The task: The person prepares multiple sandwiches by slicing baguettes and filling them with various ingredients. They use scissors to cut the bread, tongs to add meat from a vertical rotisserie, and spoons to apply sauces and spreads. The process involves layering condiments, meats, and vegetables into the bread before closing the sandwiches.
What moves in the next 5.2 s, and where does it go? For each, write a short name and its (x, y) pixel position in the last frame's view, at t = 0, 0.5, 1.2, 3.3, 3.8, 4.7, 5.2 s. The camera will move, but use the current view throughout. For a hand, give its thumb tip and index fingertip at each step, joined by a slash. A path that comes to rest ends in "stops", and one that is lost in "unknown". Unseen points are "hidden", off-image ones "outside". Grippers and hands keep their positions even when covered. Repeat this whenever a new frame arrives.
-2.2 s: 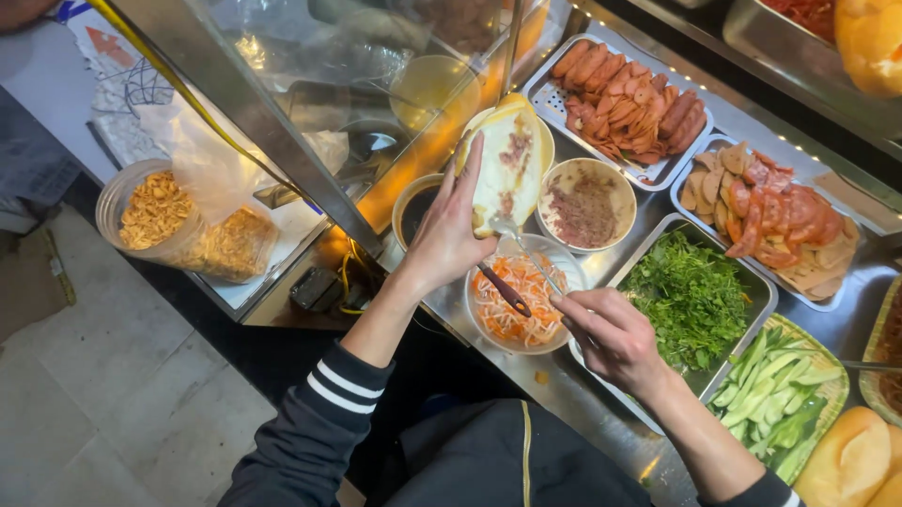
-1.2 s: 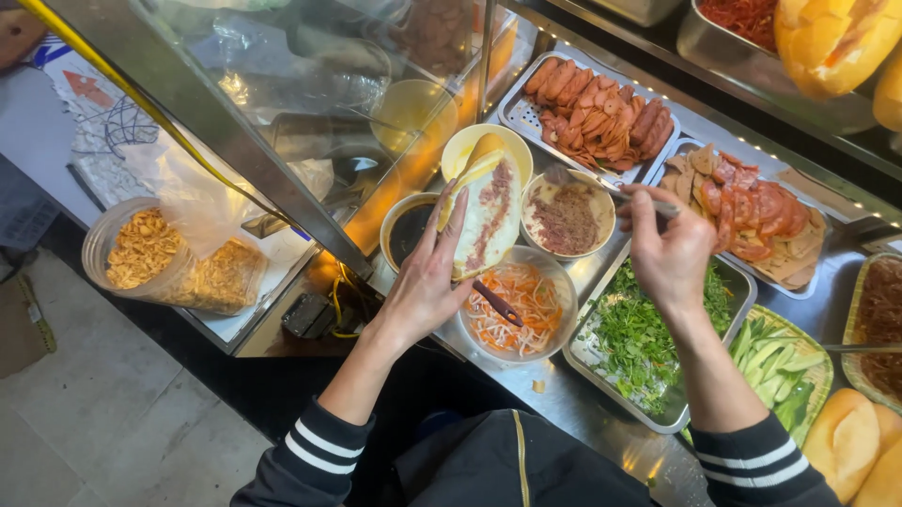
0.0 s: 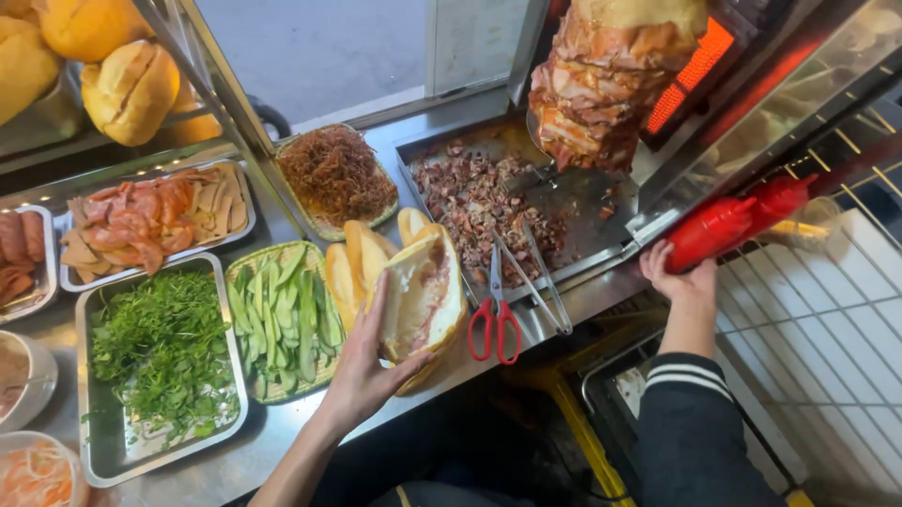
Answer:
split baguette with fillings: (421, 303) (412, 295) (368, 306) hidden (129, 375) outside outside
red squeeze bottle: (708, 232) (584, 262) (459, 312) (665, 289) (696, 230) (655, 266) (655, 266)
metal tongs: (537, 279) (537, 279) (537, 279) (537, 279) (537, 279) (527, 275) (167, 431)
left hand: (431, 353)/(383, 270) (431, 339)/(373, 264) (406, 356)/(331, 295) unknown
right hand: (712, 248)/(644, 256) (611, 280)/(644, 229) (461, 317)/(498, 264) (682, 300)/(604, 308) (681, 255)/(646, 250) (535, 307)/(555, 296) (238, 425)/(234, 395)

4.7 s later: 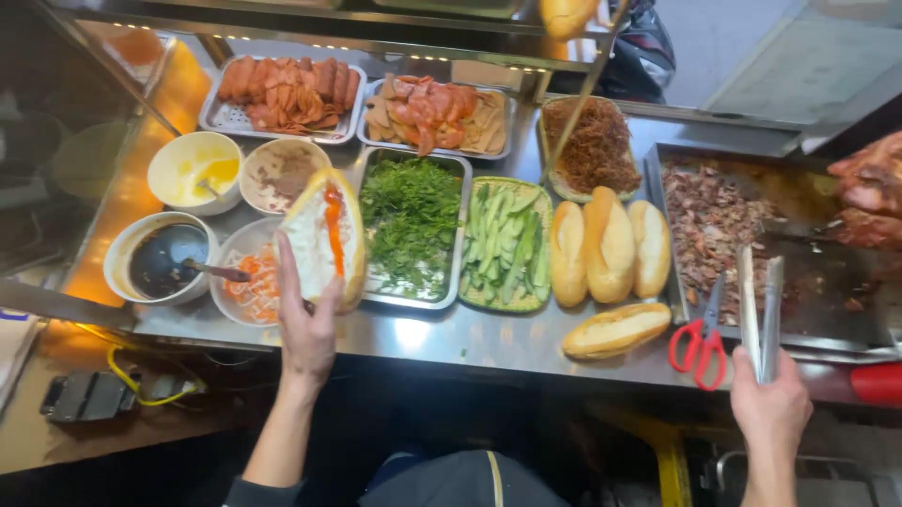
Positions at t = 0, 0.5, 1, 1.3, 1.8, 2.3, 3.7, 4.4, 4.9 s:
split baguette with fillings: (324, 239) (309, 262) (355, 247) (370, 254) (381, 248) (396, 267) (464, 253) (539, 238) (543, 239)
metal tongs: (761, 315) (414, 278) (459, 275) (467, 285) (430, 303) (436, 260) (495, 316) (788, 332) (764, 305)
left hand: (336, 286)/(283, 240) (330, 305)/(261, 258) (382, 293)/(311, 242) (401, 300)/(329, 247) (414, 295)/(333, 246) (414, 320)/(349, 258) (485, 301)/(429, 241) (555, 287)/(508, 217) (428, 348)/(364, 309)
right hand: (738, 352)/(759, 353) (437, 305)/(440, 280) (475, 307)/(476, 282) (482, 307)/(485, 285) (456, 335)/(466, 301) (459, 295)/(462, 260) (507, 360)/(526, 326) (773, 363)/(802, 354) (770, 345)/(810, 330)

